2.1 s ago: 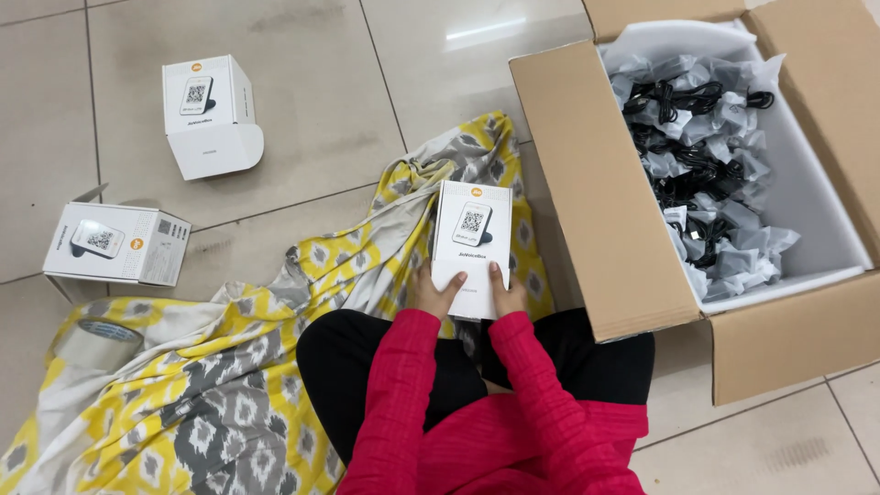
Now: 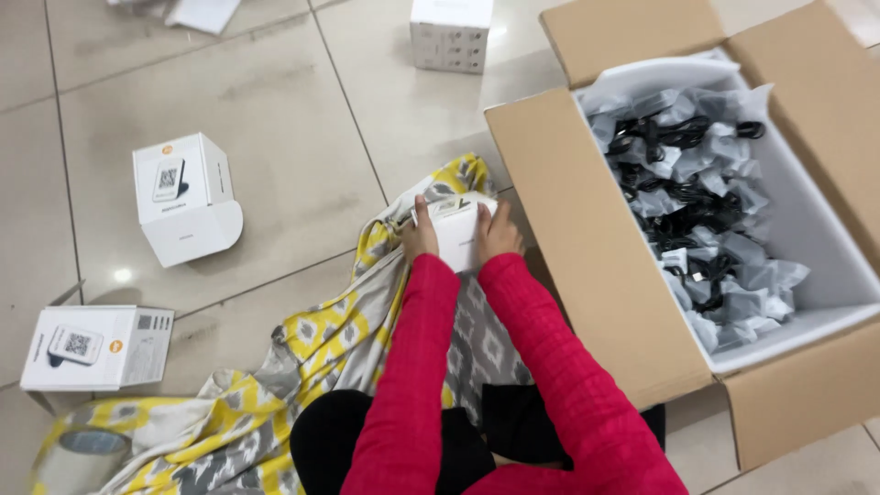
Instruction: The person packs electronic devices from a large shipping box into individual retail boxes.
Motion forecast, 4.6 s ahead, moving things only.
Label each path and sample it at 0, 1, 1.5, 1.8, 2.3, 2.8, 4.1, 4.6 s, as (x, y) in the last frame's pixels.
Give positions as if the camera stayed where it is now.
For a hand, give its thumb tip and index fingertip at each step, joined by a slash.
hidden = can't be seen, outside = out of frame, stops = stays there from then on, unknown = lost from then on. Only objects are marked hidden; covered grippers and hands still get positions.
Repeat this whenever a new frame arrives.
white retail box with QR picture: (455, 231) outside outside hidden hidden hidden hidden hidden
white retail box with QR picture: (186, 195) (186, 195) (186, 195) (186, 195) (186, 195) (209, 222) (462, 318) (461, 315)
left hand: (420, 210)/(409, 223) outside outside (732, 348)/(733, 324) (292, 290)/(269, 290) (247, 258)/(252, 262) (467, 239)/(428, 228) (459, 381)/(454, 327)
right hand: (474, 218)/(496, 213) outside outside outside (336, 323)/(338, 300) (332, 294)/(330, 284) (483, 323)/(495, 316) (494, 330)/(492, 306)

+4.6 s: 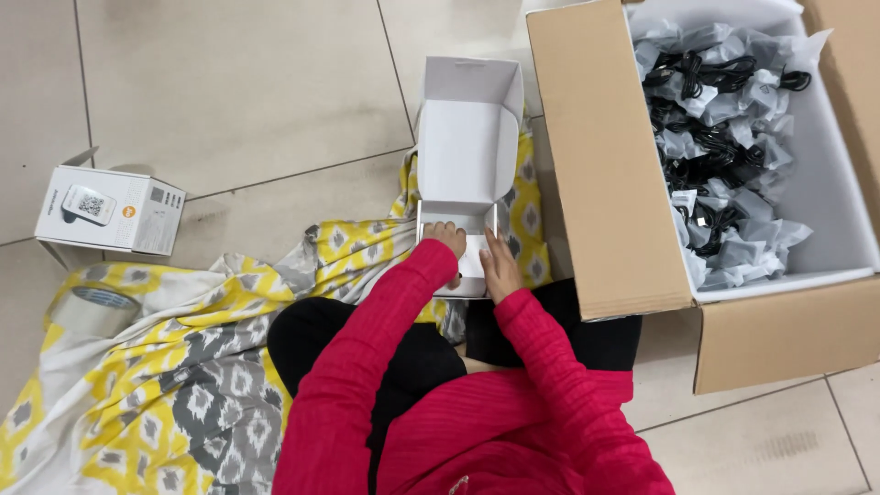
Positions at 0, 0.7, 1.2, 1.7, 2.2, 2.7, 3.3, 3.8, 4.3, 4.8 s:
coiled black cable: hidden hidden hidden hidden hidden (772, 171) (535, 221) (456, 239) hidden hidden
plastic-wrapped power adapter: hidden hidden hidden hidden hidden hidden (475, 210) (413, 206) (461, 229) (454, 229)
left hand: (450, 288)/(454, 239) (457, 232)/(465, 204) (452, 255)/(451, 245) (540, 221)/(540, 216) (677, 165)/(674, 159) (716, 164)/(713, 149) (467, 221)/(457, 197) (432, 224)/(413, 210) (469, 240)/(446, 205) (459, 238)/(452, 227)
right hand: (491, 244)/(493, 222) (475, 274)/(503, 214) (460, 275)/(486, 241) (561, 231)/(571, 199) (708, 188)/(743, 168) (755, 176)/(786, 163) (539, 205)/(551, 210) (465, 238)/(474, 222) (461, 261)/(465, 212) (455, 255)/(462, 212)

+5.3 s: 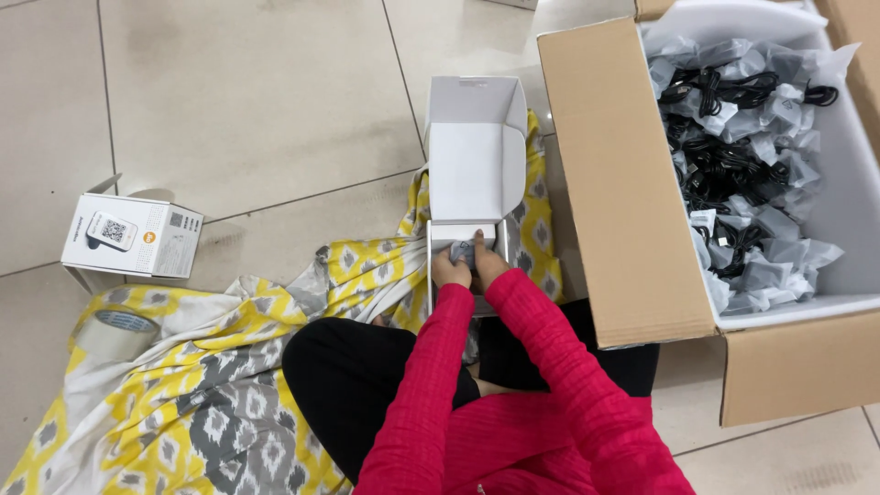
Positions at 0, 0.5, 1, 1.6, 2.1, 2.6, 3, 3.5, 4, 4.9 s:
white retail box with QR picture: (467, 231) (467, 231) (467, 231) (465, 228) (465, 227) (460, 231) (455, 222) (452, 208) (451, 212) (472, 250)
left hand: (462, 255)/(453, 248) (448, 253)/(436, 253) (393, 218)/(386, 213) (467, 308)/(429, 251) (449, 259)/(425, 241) (445, 261)/(433, 255) (435, 222)/(413, 213) (434, 205)/(405, 202) (404, 160)/(387, 159) (434, 262)/(412, 228)
right hand: (469, 274)/(481, 226) (466, 256)/(466, 230) (490, 248)/(496, 219) (492, 308)/(512, 238) (496, 257)/(514, 225) (496, 256)/(510, 226) (481, 227)/(502, 200) (477, 202)/(491, 185) (483, 217)/(502, 198) (489, 240)/(490, 225)

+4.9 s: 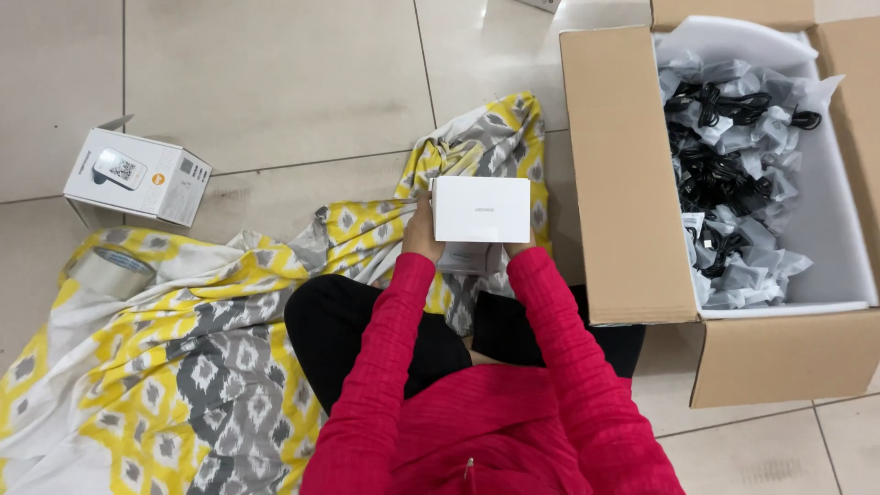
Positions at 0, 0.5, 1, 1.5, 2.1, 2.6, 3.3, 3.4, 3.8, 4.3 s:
white retail box with QR picture: (480, 220) (473, 232) (486, 206) (468, 212) (470, 212) (474, 206) (475, 206) (477, 196) (478, 163) (487, 141)
left hand: (441, 228)/(424, 194) (436, 233)/(425, 211) (432, 209)/(438, 195) (456, 212)/(430, 199) (451, 230)/(429, 224) (444, 195)/(428, 210) (451, 193)/(433, 213) (451, 190)/(433, 209) (457, 131)/(429, 147) (470, 130)/(450, 117)
right hand: (495, 216)/(496, 202) (490, 237)/(489, 219) (504, 242)/(509, 221) (505, 210)/(510, 187) (491, 231)/(494, 235) (499, 218)/(503, 245) (503, 217)/(509, 240) (506, 218)/(520, 223) (506, 151)/(523, 163) (514, 157)/(541, 144)

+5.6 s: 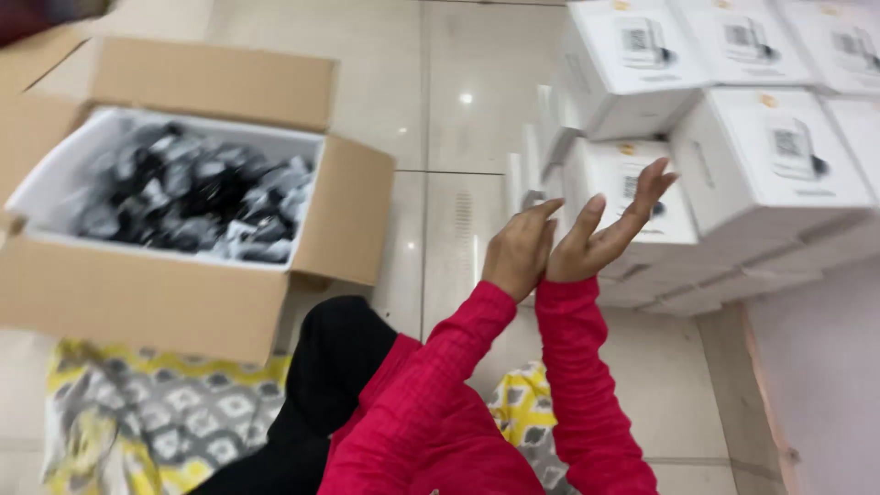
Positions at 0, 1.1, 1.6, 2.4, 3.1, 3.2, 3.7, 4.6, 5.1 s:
white retail box with QR picture: hidden outside outside (179, 418) (178, 411) (185, 409) (199, 400) (160, 429) (194, 420)
left hand: (548, 228)/(554, 203) outside (142, 468)/outside (174, 459)/(182, 446) (140, 392)/(124, 400) (193, 390)/(179, 390) (236, 408)/(190, 390) (221, 386)/(212, 382) (323, 226)/(323, 223)
right hand: (601, 199)/(647, 174) outside (101, 457)/(107, 426) (256, 363)/(246, 359) (288, 381)/(265, 361) (289, 386)/(264, 360) (292, 378)/(270, 354) (242, 402)/(192, 373) (346, 177)/(332, 162)

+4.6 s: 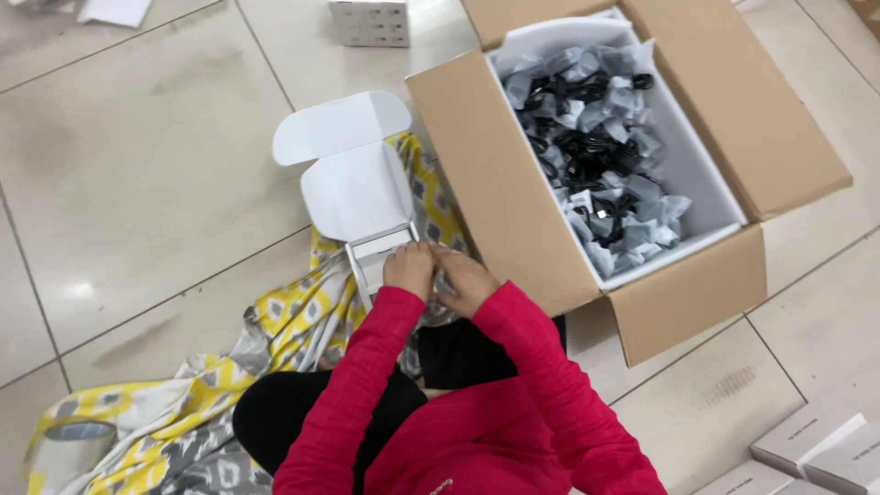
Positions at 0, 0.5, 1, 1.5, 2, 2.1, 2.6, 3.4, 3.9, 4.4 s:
white retail box with QR picture: (378, 245) (394, 261) stops
coiled black cable: hidden hidden hidden (570, 216) (636, 245) (627, 250) (463, 246) (382, 283) stops
plastic-wrapped power adapter: hidden hidden hidden hidden (699, 246) (688, 243) (544, 215) (428, 283) (406, 278) (402, 282)
left hand: (428, 261)/(426, 251) (596, 237)/(598, 234) (600, 232)/(604, 223) (573, 212)/(560, 204) (626, 256)/(622, 233) (618, 265)/(623, 240) (457, 264)/(455, 242) (428, 285)/(420, 267) (416, 283)/(403, 286) (404, 282)/(392, 282)
right hand: (438, 298)/(437, 244) (653, 222)/(660, 200) (626, 223)/(651, 202) (640, 214)/(641, 206) (650, 225)/(677, 225) (637, 227)/(670, 226) (537, 236)/(560, 217) (421, 295)/(439, 271) (426, 272)/(407, 249) (417, 282)/(409, 252)

